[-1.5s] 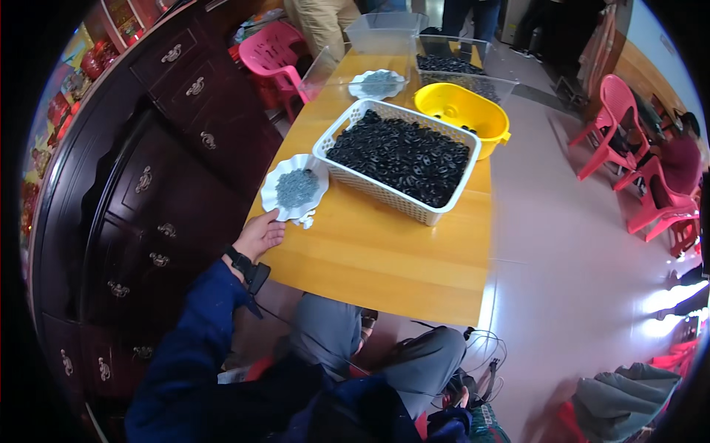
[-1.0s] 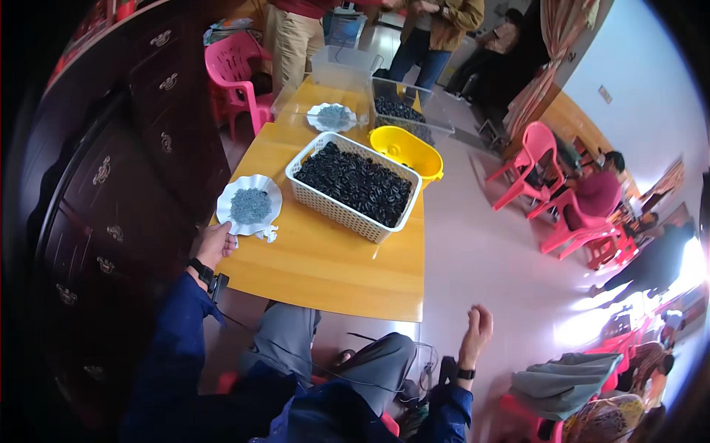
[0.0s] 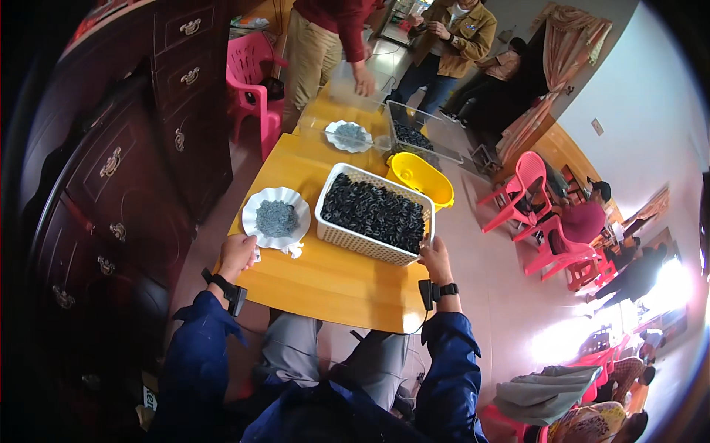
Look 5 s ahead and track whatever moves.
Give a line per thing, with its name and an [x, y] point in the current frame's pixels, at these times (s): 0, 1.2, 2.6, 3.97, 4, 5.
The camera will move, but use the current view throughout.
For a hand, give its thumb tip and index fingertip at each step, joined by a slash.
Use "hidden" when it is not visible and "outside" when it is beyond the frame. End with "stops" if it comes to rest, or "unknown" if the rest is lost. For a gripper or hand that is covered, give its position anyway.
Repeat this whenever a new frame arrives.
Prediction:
white perforated basket of black parts: [374, 215] [370, 233] [365, 221] [361, 218] [360, 218] [367, 220]
yellow plastic basin: [422, 181] [423, 183] [430, 195] stops
handful of black plastic parts: hidden hidden hidden [404, 200] [409, 201] [371, 285]
left hand: [255, 238]/[254, 251] [311, 254]/[314, 257] [311, 226]/[313, 232] [311, 217]/[309, 228] [308, 218]/[306, 226] [356, 297]/[355, 274]
right hand: [422, 245]/[423, 238] [431, 213]/[434, 203] [389, 241]/[398, 219] [390, 198]/[394, 199] [394, 197]/[395, 200] [366, 285]/[372, 279]

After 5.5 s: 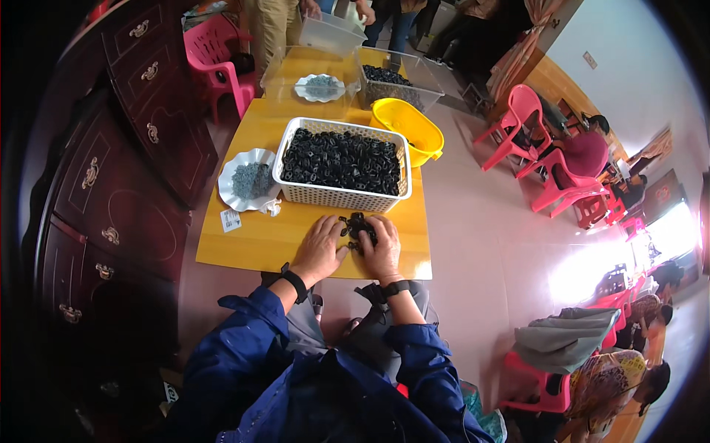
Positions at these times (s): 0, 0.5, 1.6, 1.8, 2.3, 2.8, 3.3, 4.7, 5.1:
left hand: [344, 248]/[341, 223] [341, 244]/[340, 228] [254, 185]/[255, 179] [263, 181]/[263, 170] [253, 179]/[257, 176] [250, 184]/[254, 182] [253, 182]/[257, 181] [307, 232]/[306, 230] [305, 235]/[304, 233]
right hand: [366, 233]/[369, 220] [404, 229]/[405, 224] [401, 227]/[401, 222] [404, 227]/[404, 222] [426, 203]/[423, 200] [418, 166]/[417, 149] [413, 161]/[418, 161] [355, 254]/[353, 249] [327, 239]/[328, 236]

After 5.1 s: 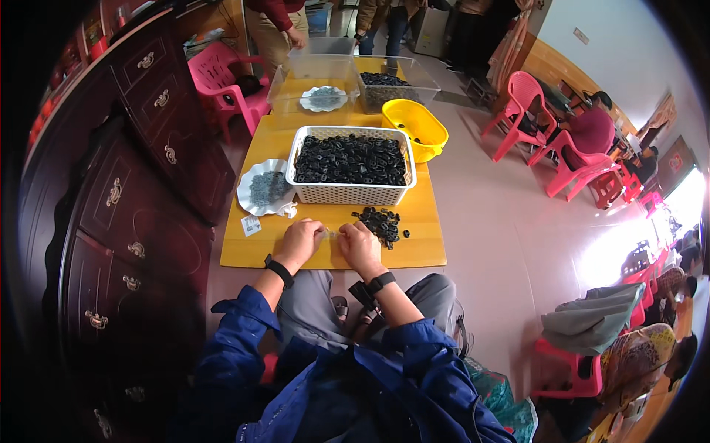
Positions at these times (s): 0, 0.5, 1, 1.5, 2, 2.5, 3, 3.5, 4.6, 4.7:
left hand: [322, 233]/[321, 231] [326, 231]/[326, 229] [323, 231]/[320, 228] [321, 235]/[318, 223] [352, 267]/[351, 258] [343, 252]/[342, 251] [329, 246]/[328, 242] [333, 238]/[328, 238] stops
right hand: [342, 235]/[343, 233] [341, 229]/[344, 231] [339, 231]/[347, 229] [348, 224]/[354, 223] [357, 265]/[356, 265] [360, 255]/[360, 253] [407, 240]/[405, 239] [400, 240]/[398, 239] [384, 247]/[382, 245] [383, 247]/[382, 246]

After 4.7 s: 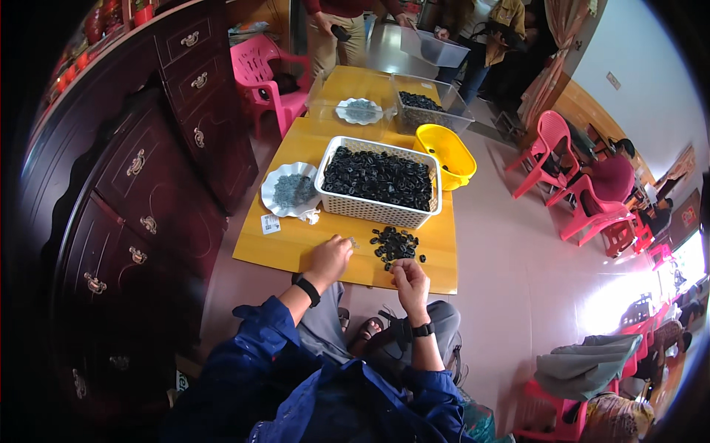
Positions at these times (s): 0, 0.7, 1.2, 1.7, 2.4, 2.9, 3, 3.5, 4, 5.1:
left hand: [351, 250]/[347, 249] [346, 247]/[341, 244] [366, 247]/[362, 245] [371, 258]/[370, 256] [369, 257]/[368, 257] [369, 257]/[367, 256] [368, 257]/[366, 256] [362, 254]/[359, 258] [295, 201]/[292, 203] [364, 285]/[362, 287]
right hand: [398, 267]/[396, 266] [368, 264]/[367, 261] [371, 250]/[361, 253] [378, 256]/[370, 259] [378, 257]/[368, 264] [378, 259]/[373, 263] [376, 261]/[373, 263] [369, 259]/[366, 262] [390, 260]/[384, 267] [386, 279]/[383, 287]

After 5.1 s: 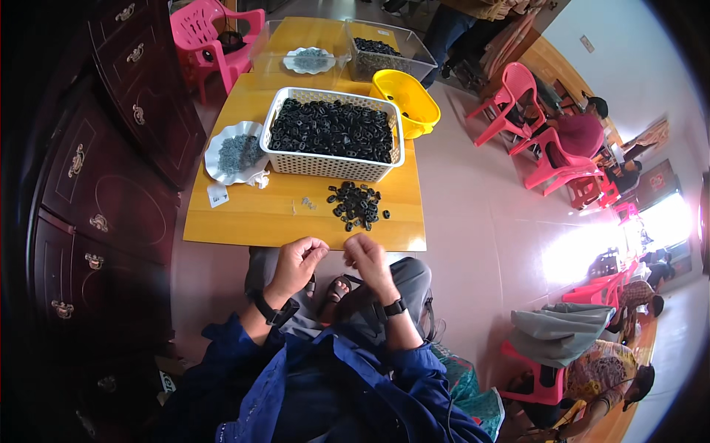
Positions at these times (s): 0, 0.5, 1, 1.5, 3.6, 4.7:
left hand: [327, 251]/[325, 252] [325, 248]/[326, 252] [331, 251]/[331, 256] [344, 255]/[342, 261] [365, 264]/[363, 267] [365, 266]/[363, 268]
right hand: [350, 240]/[347, 249] [372, 225]/[378, 224] [379, 226]/[386, 226] [361, 263]/[353, 254] [370, 269]/[376, 270] [373, 269]/[379, 270]

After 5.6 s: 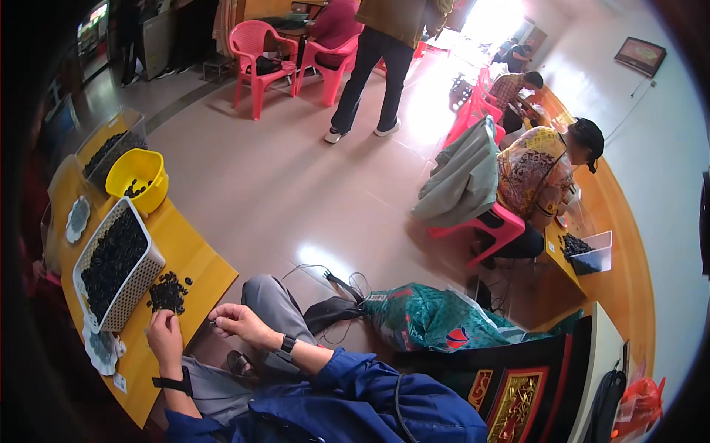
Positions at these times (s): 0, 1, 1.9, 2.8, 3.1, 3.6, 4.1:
small black plastic buckle: [212, 322] [214, 318] [222, 317] [217, 331] [217, 332] [217, 335] [216, 348]
small black plastic buckle: hidden hidden [204, 333] [201, 339] [200, 342] [208, 346] [207, 350]
left hand: [172, 319]/[170, 317] [214, 343]/[217, 343] [210, 337]/[204, 327] [205, 340]/[206, 338] [204, 342]/[201, 334] [217, 350]/[208, 337] [216, 356]/[207, 339]
right hand: [217, 318]/[211, 318] [216, 312]/[214, 311] [224, 312]/[221, 310] [220, 325]/[218, 324] [220, 325]/[218, 324] [219, 328]/[216, 327] [218, 346]/[216, 340]

